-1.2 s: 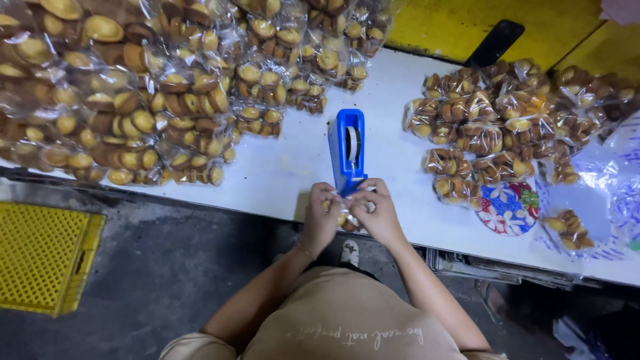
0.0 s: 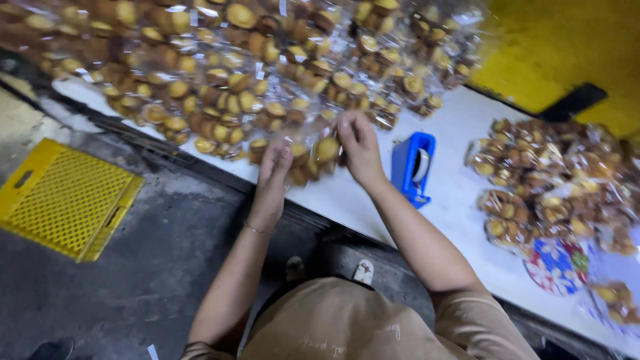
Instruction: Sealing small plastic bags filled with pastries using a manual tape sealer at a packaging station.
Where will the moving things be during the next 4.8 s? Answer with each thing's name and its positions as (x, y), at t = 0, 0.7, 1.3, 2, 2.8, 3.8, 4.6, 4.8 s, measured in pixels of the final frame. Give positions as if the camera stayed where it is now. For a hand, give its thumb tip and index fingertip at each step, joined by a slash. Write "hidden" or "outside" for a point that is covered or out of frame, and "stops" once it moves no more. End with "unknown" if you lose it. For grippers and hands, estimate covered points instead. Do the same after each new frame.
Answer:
small clear bag of pastries: (313, 155) (411, 254) (417, 240) (405, 238) (434, 255) (416, 236) (421, 241) (422, 242)
left hand: (295, 158)/(279, 140) (419, 234)/(414, 235) (425, 243)/(417, 226) (395, 223)/(387, 219) (421, 227)/(406, 222) (425, 246)/(418, 230) (419, 240)/(416, 223) (417, 240)/(414, 224)
right hand: (347, 121)/(343, 128) (426, 247)/(430, 251) (425, 239)/(424, 232) (398, 194)/(402, 200) (442, 257)/(440, 240) (427, 229)/(427, 224) (433, 236)/(434, 231) (428, 239)/(426, 232)

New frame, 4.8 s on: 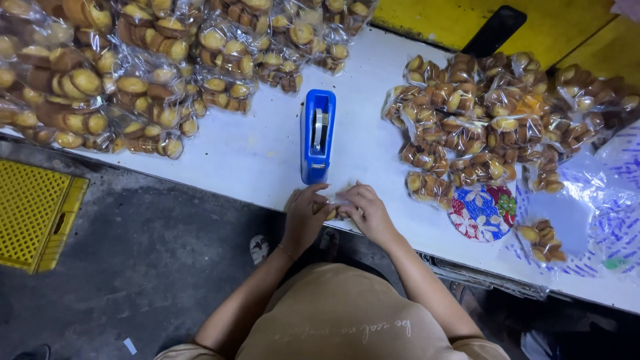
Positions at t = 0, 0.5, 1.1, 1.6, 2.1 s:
small clear bag of pastries: (336, 209) (336, 211) (326, 211) (348, 207) (352, 214)
left hand: (333, 206)/(328, 190) (329, 196)/(318, 204) (312, 193)/(308, 187) (337, 196)/(338, 194) (330, 188)/(327, 186)
right hand: (341, 204)/(337, 198) (334, 193)/(346, 196) (331, 190)/(331, 191) (341, 194)/(347, 183) (347, 222)/(348, 200)

